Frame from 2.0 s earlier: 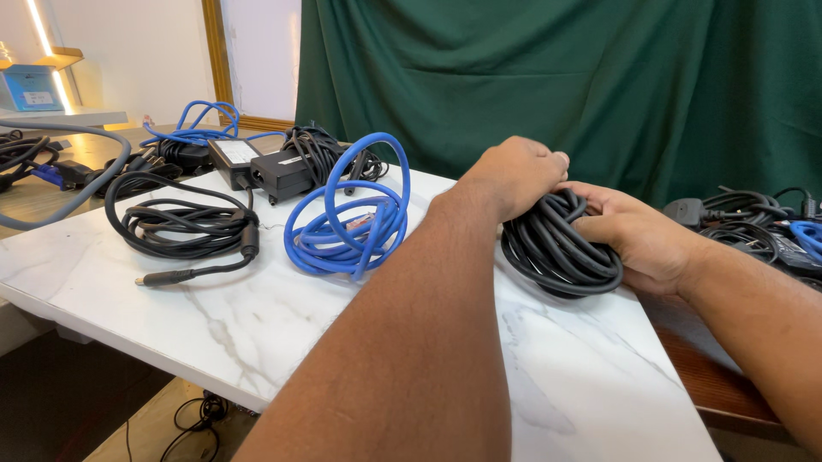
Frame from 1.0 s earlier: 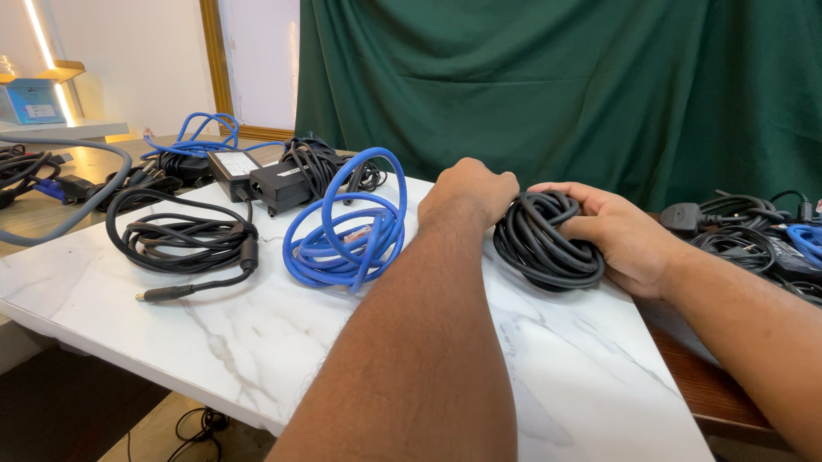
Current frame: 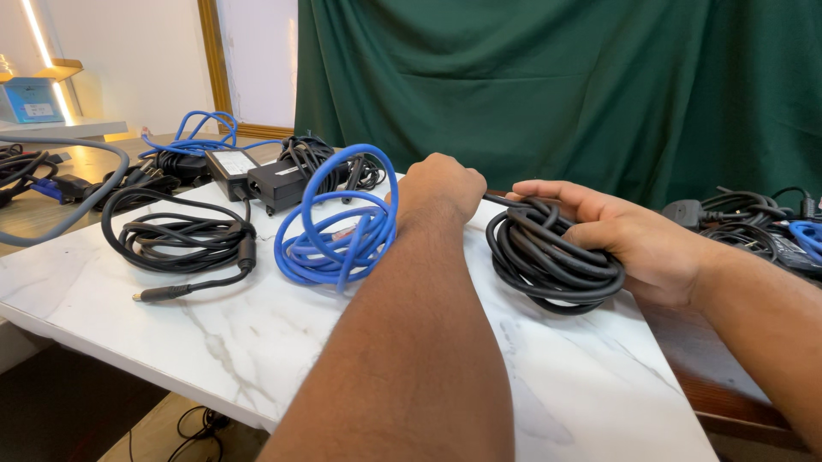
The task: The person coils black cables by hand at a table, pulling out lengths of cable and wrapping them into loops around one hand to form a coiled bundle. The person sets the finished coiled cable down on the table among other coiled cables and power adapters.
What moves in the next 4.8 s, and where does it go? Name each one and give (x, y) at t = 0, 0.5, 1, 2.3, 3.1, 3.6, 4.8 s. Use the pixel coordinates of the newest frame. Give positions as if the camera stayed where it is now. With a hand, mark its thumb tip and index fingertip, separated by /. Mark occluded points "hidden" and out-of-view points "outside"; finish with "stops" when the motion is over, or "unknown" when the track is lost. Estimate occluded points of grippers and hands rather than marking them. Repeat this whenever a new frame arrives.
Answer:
thick black coiled cable: (552, 255) (534, 232) (531, 241) (538, 260) (578, 199) (586, 204) (355, 169)
left hand: (465, 177)/(460, 193) (516, 159)/(502, 191) (529, 180)/(520, 203) (463, 188)/(454, 191) (558, 182)/(534, 206) (545, 161)/(511, 161) (430, 197)/(427, 191)
right hand: (560, 243)/(521, 199) (541, 219)/(520, 191) (533, 228)/(512, 200) (538, 244)/(513, 219) (603, 192)/(600, 171) (595, 185)/(568, 204) (526, 208)/(513, 207)

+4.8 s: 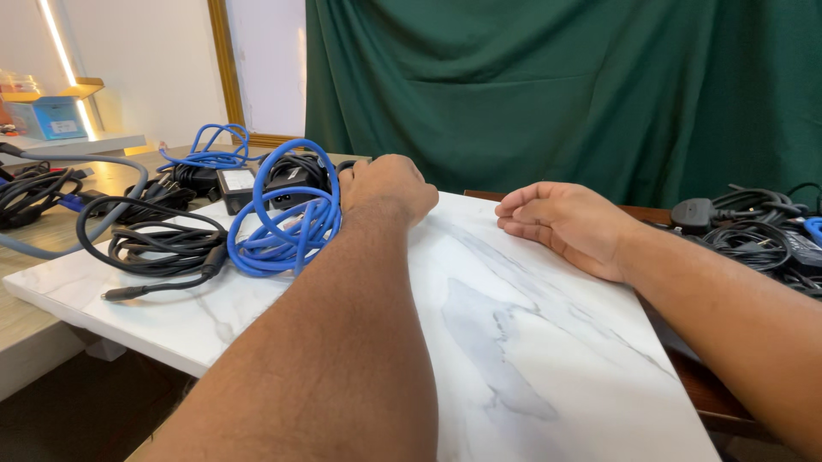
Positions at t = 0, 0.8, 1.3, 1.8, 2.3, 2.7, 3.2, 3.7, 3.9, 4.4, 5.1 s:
thick black coiled cable: (342, 175) (321, 179) stops
black power cord with three-pin plug: (728, 209) (728, 209) (728, 209) (710, 197) (670, 199) (671, 130) (557, 200) (558, 211) (551, 212) (559, 210) (567, 217)
left hand: (420, 200)/(418, 194) (441, 205)/(436, 200) (473, 220)/(459, 210) (426, 209)/(413, 204) (608, 274)/(594, 265) (569, 251)/(557, 234) (553, 181)/(561, 193) (584, 183)/(561, 215) (572, 168)/(557, 214) (541, 204)/(523, 178) (545, 196)/(528, 197)
right hand: (512, 207)/(500, 207) (488, 240)/(484, 226) (590, 201)/(579, 200) (627, 223)/(650, 199) (636, 226)/(676, 206) (630, 160)/(642, 160) (576, 190)/(564, 190) (566, 204)/(544, 219) (583, 179)/(538, 205) (570, 210)/(556, 210) (620, 163)/(567, 177)

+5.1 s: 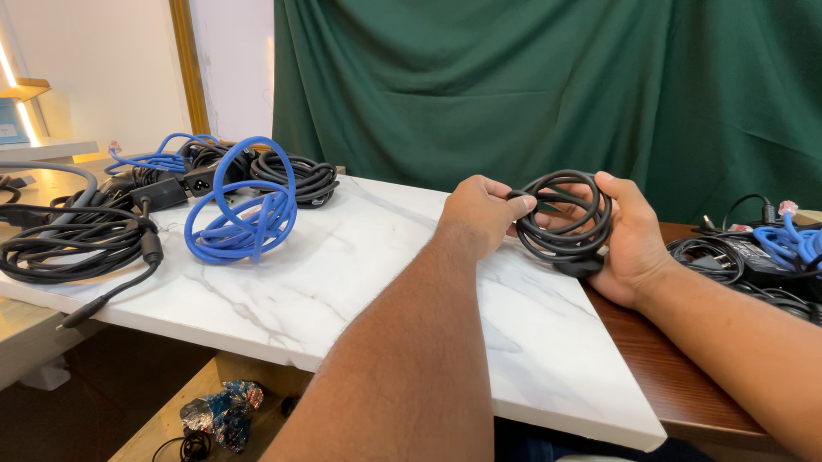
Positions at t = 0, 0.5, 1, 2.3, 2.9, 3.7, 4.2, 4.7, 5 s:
black power cord with three-pin plug: (563, 222) (573, 234) (577, 241) (571, 245) (592, 249) (594, 256) (582, 245) (584, 261) (586, 255)
left hand: (529, 201)/(511, 202) (531, 202)/(520, 208) (531, 211)/(531, 215) (525, 221)/(523, 228) (537, 229)/(546, 223) (541, 228)/(547, 220) (533, 216)/(540, 213) (541, 233)/(551, 231) (539, 224)/(545, 223)
right hand: (602, 169)/(550, 182) (585, 202)/(569, 203) (572, 196)/(561, 218) (573, 213)/(565, 219) (583, 207)/(585, 227) (575, 216)/(564, 233) (588, 214)/(575, 225) (569, 222)/(559, 230) (580, 210)/(568, 219)

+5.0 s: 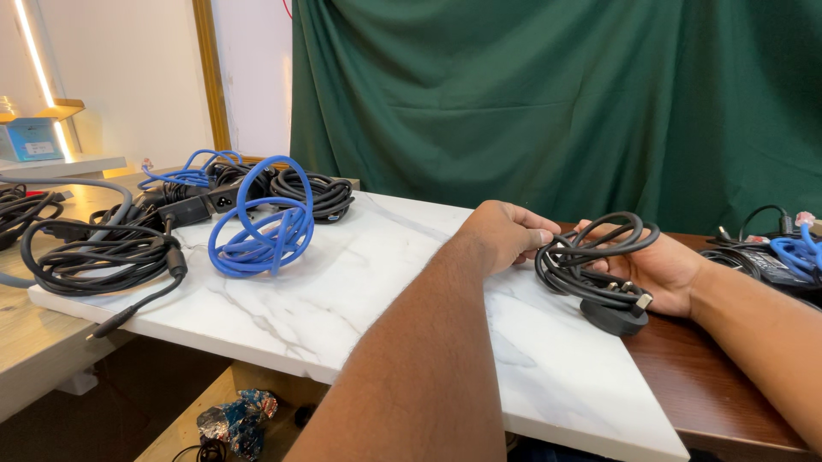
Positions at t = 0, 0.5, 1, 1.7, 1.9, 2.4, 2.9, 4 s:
black power cord with three-pin plug: (596, 267) (591, 265) (581, 265) (589, 260) (589, 263) (589, 268) (546, 251) (568, 242)
left hand: (548, 236)/(554, 235) (543, 234)/(552, 234) (542, 235)/(550, 234) (547, 230)/(542, 243) (534, 239)/(542, 238) (542, 253)/(551, 226) (488, 211)/(494, 193) (558, 235)/(555, 249)
right hand: (589, 221)/(578, 230) (598, 222)/(579, 235) (604, 192)/(581, 237) (615, 227)/(571, 225) (610, 227)/(567, 228) (607, 224)/(554, 222) (555, 262)/(540, 246) (573, 229)/(571, 236)

